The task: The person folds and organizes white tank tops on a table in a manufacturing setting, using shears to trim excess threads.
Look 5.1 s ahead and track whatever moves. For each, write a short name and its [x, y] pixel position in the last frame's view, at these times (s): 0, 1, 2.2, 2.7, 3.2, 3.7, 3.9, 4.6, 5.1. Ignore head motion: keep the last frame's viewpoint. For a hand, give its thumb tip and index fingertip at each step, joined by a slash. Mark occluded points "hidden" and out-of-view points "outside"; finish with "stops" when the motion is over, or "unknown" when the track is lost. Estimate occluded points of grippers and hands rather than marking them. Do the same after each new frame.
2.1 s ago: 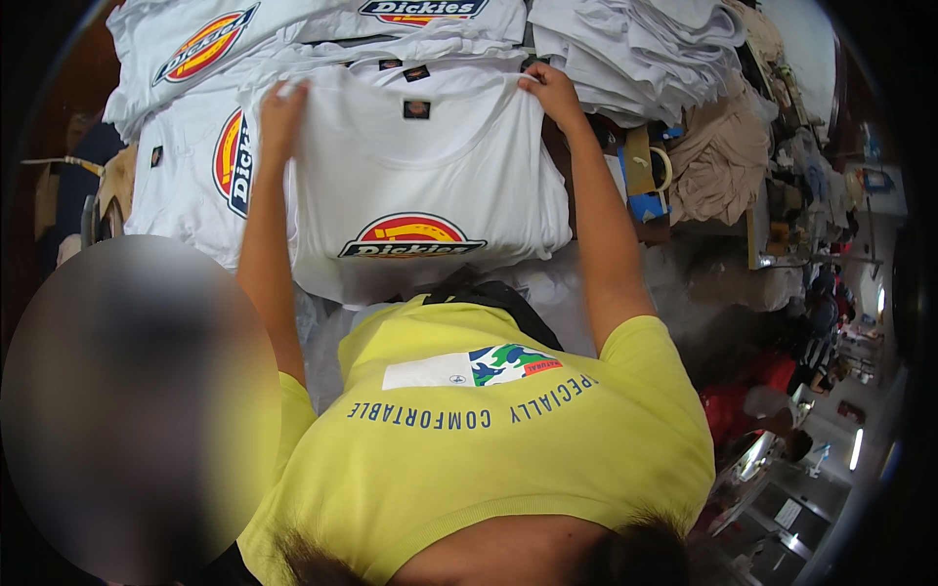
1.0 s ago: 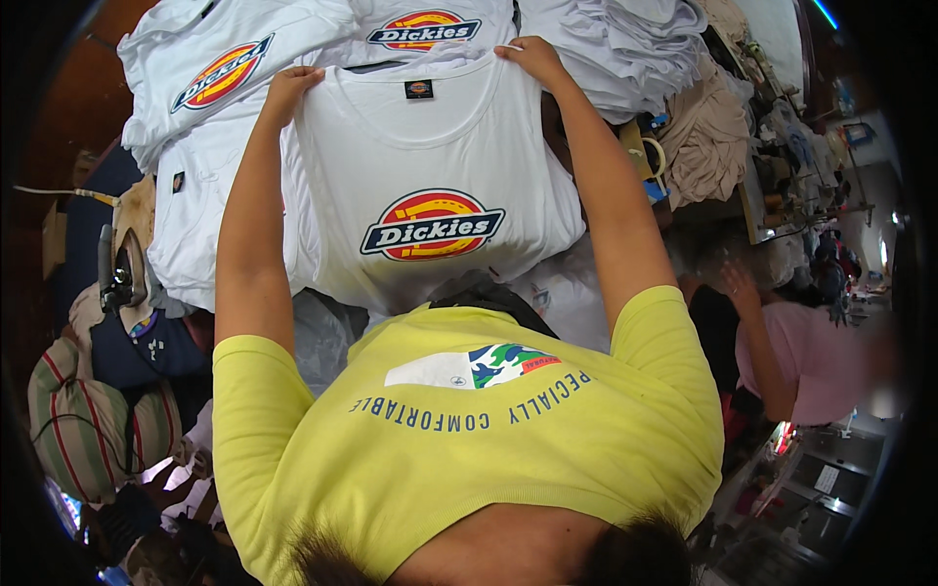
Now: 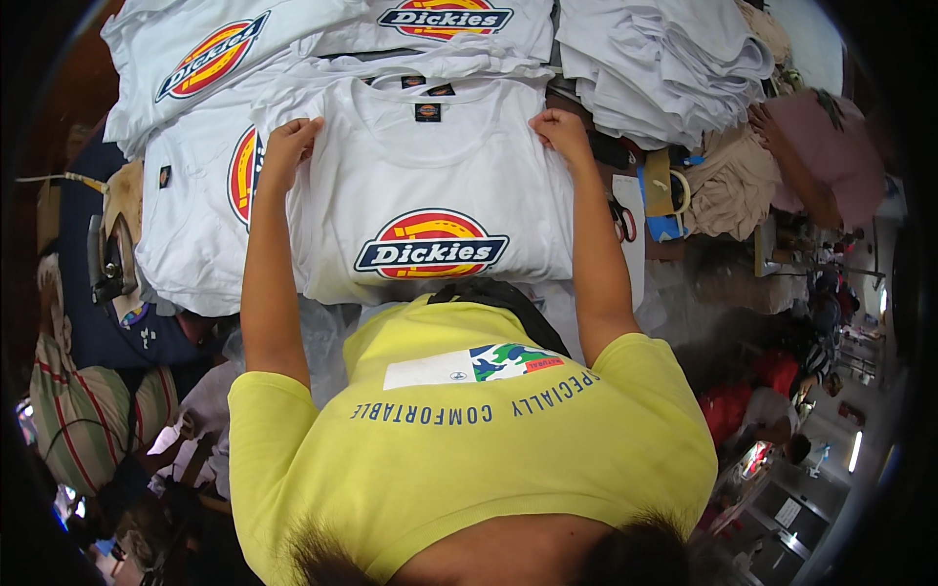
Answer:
white Dickies tank top: [431, 205] [432, 198] [432, 199] [428, 197] [442, 273] [399, 102] [385, 43] [407, 205] [426, 173]
left hand: [317, 119]/[317, 126] [301, 85]/[342, 92] [188, 73]/[265, 72] [179, 72]/[260, 70] [29, 212]/[67, 131] unknown
right hand: [529, 119]/[537, 121] [534, 96]/[502, 108] [655, 58]/[589, 52] [587, 69]/[576, 57] [836, 171]/[772, 103] unknown

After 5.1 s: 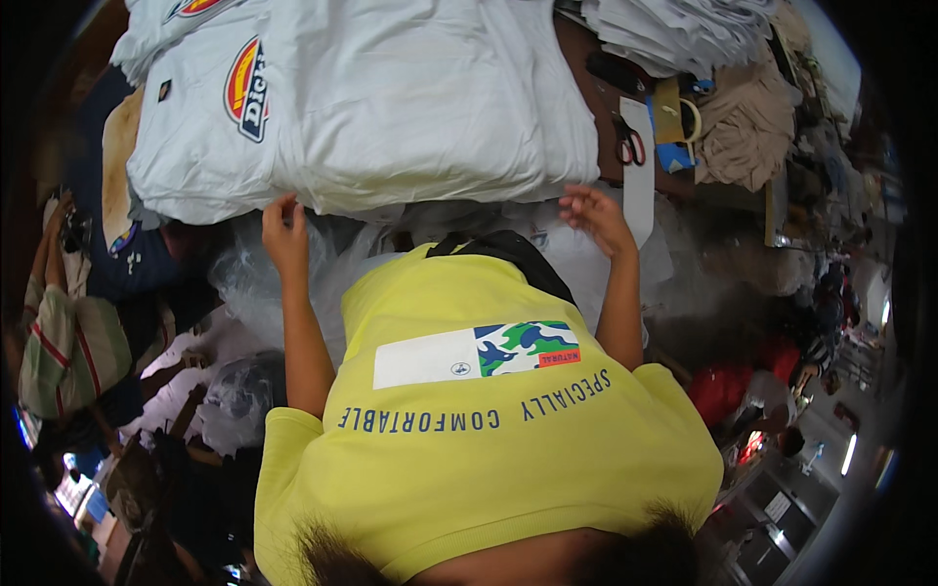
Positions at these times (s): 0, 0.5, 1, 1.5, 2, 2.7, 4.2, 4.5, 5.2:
white Dickies tank top: [425, 81] [420, 78] [401, 64] [418, 49] [413, 126] [410, 107] hidden [405, 59] [416, 131]
left hand: [305, 206]/[296, 195] [257, 191]/[252, 191] [274, 79]/[259, 63] [227, 154]/[229, 147] [178, 257]/[155, 234] [213, 116]/[227, 116] unknown
right hand: [574, 202]/[566, 188] [550, 81]/[548, 63] [535, 51]/[524, 31] [623, 141]/[620, 132] [707, 200]/[718, 174] [599, 45]/[583, 46] unknown

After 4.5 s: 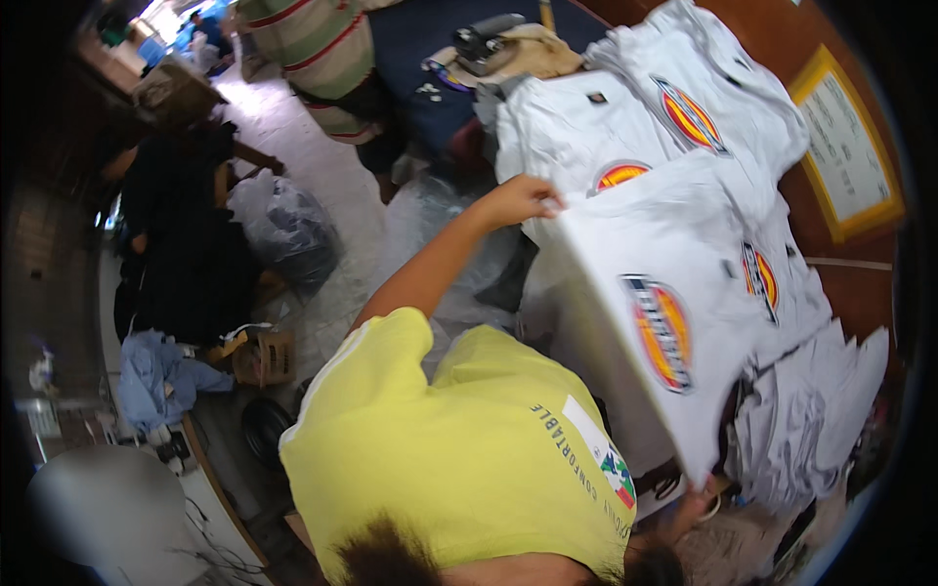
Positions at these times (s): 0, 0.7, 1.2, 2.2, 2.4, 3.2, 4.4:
white Dickies tank top: [671, 300] [614, 328] [622, 328] [622, 328] [622, 328] [619, 326] [745, 311]
left hand: [549, 217]/[560, 207] [494, 247]/[495, 238] [563, 270]/[575, 262] [657, 222]/[674, 207] [658, 222]/[674, 205] [523, 251]/[517, 246] outside
right hand: [693, 482]/[709, 473] [622, 475]/[619, 476] [651, 417]/[664, 407] [693, 338]/[717, 328] [694, 338]/[717, 327] [617, 461]/[616, 464] [808, 516]/[815, 486]

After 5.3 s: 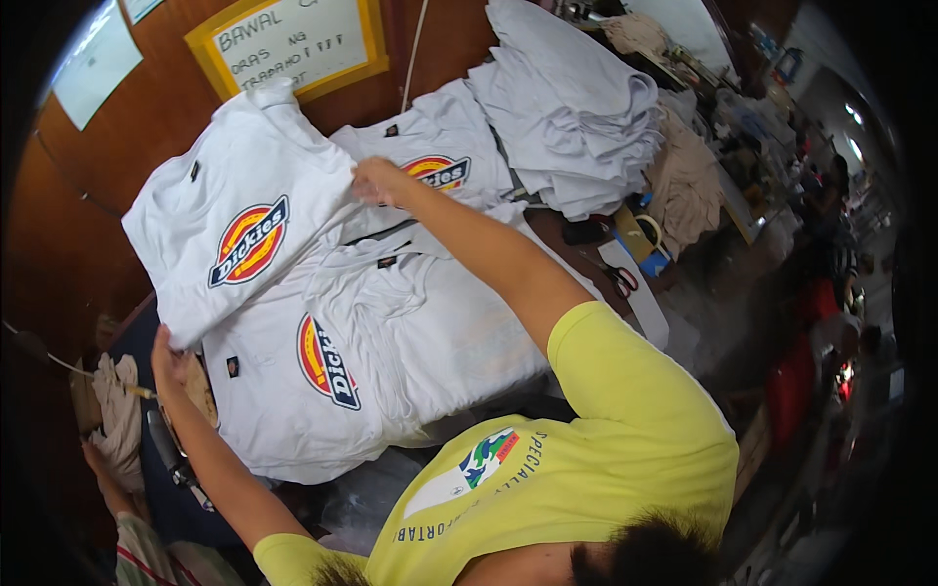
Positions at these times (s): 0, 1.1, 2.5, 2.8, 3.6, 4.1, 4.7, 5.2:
white Dickies tank top: [242, 217] [261, 262] stops
white Dickies tank top: [462, 330] [504, 325] [490, 330] [453, 296] [458, 297] [452, 289] [452, 285] [445, 285]
left hand: [163, 318]/[166, 311] [410, 405]/[394, 392] [181, 271]/[178, 254] [318, 315]/[291, 298] [351, 415]/[339, 403] [314, 385]/[310, 382] [312, 378]/[310, 379] [492, 366]/[481, 341]
right hand: [360, 154]/[356, 154] [579, 305]/[591, 276] [640, 125]/[636, 108] [547, 218]/[546, 195] [587, 318]/[586, 298] [580, 283]/[580, 278] [583, 270]/[578, 271] [528, 340]/[524, 312]

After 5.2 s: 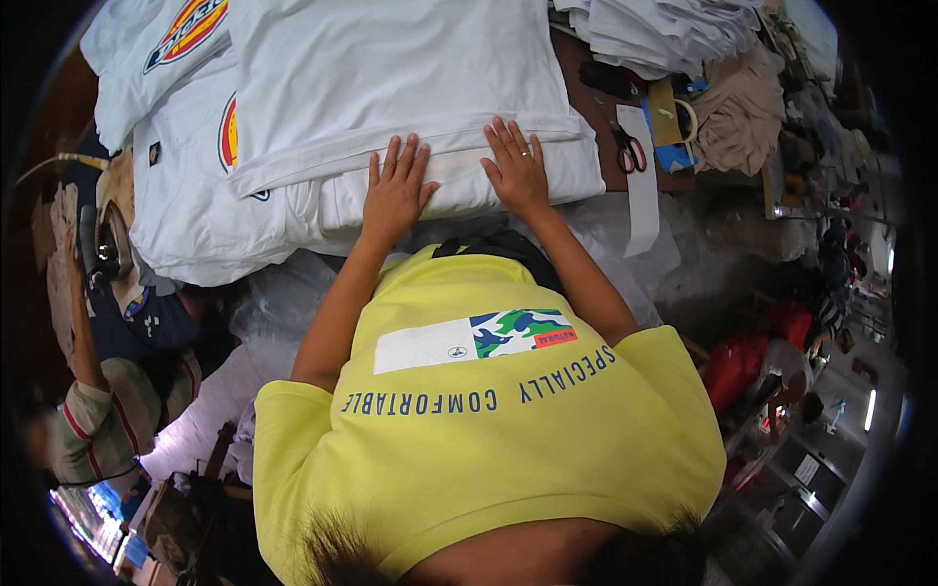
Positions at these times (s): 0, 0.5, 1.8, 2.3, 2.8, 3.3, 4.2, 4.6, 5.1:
white Dickies tank top: [399, 66] [399, 66] [399, 66] [389, 55] [395, 41] [467, 59] [419, 79] [417, 75] [413, 71]
left hand: [430, 180]/[424, 145] [420, 193]/[408, 154] [262, 173]/[260, 157] [265, 181]/[253, 174] [250, 190]/[244, 180] [403, 217]/[392, 208] [466, 187]/[468, 187] [453, 173]/[460, 173] [458, 180]/[462, 178]
right hand: [484, 162]/[489, 128] [519, 152]/[531, 120] [523, 150]/[527, 122] [475, 130]/[474, 109] [455, 128]/[462, 112] [620, 83]/[627, 84] [571, 139]/[593, 118] [600, 154]/[611, 139] [604, 160]/[611, 146]

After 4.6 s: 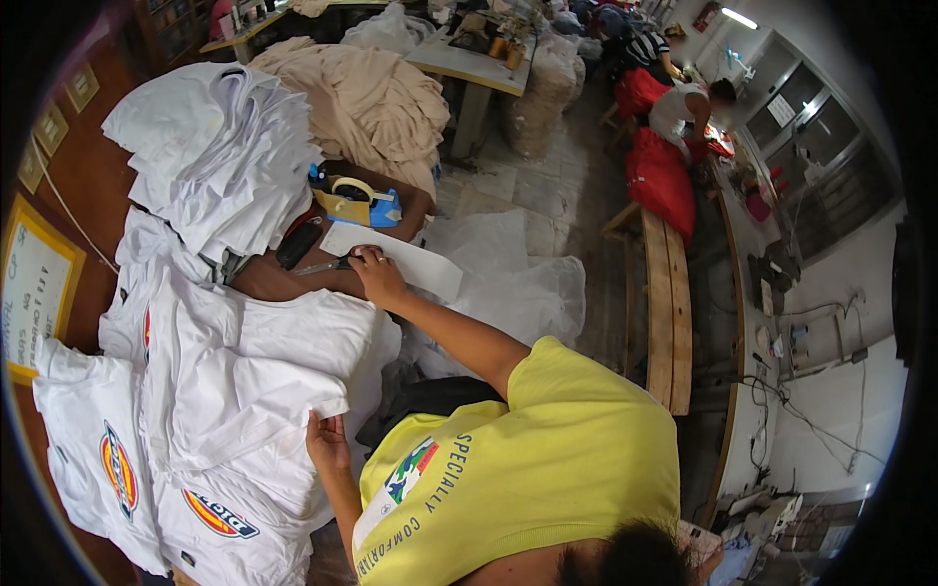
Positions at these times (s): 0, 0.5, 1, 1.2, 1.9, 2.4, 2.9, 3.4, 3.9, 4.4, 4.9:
black and red shears: [342, 262] [345, 268] [356, 271] [358, 277] [361, 323] [362, 356] [363, 371] [359, 373] [345, 377] stops
left hand: [311, 413]/[315, 407] [314, 416]/[317, 410] [310, 427]/[323, 422] [323, 426]/[319, 416] [322, 420]/[328, 409] [343, 393]/[332, 394] [332, 391]/[301, 382] [331, 390]/[301, 385] [333, 393]/[297, 388] [321, 394]/[291, 390] [313, 395]/[283, 391]
right hand: [359, 279]/[351, 261] [365, 278]/[357, 265] [371, 284]/[366, 267] [374, 283]/[366, 268] [370, 331]/[357, 306] [392, 361]/[369, 343] [398, 385]/[371, 351] [395, 382]/[370, 356] [386, 393]/[356, 358] [385, 388]/[360, 356] [381, 386]/[358, 357]

